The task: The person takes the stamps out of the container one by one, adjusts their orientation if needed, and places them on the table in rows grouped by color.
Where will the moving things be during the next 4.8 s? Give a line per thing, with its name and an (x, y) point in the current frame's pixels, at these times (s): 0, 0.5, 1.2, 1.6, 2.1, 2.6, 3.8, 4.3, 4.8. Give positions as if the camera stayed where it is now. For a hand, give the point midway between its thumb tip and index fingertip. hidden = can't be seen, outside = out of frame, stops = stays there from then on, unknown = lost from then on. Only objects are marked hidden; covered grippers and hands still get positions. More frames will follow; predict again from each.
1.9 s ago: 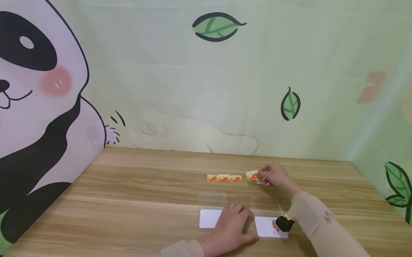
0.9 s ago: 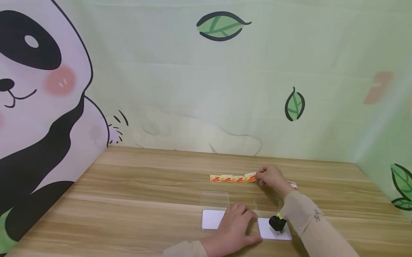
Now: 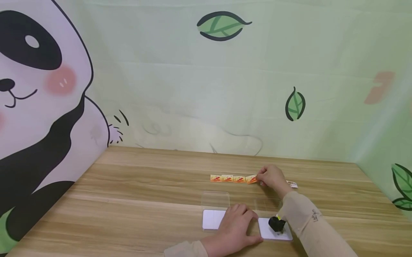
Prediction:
right hand: (251, 174) (251, 175) (254, 172) (256, 171) (260, 175) (266, 183) (273, 204) (272, 213) (272, 219)

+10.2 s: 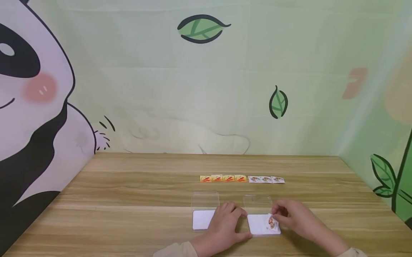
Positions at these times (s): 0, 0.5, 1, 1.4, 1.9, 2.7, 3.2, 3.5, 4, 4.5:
white stamp with orange picture: (272, 223) (273, 221) (275, 214) (278, 207) (282, 196) (285, 180) (285, 177) (288, 177) stops
right hand: (265, 210) (267, 209) (269, 202) (273, 196) (277, 188) (281, 174) (282, 172) (284, 172) (286, 173) (288, 173)

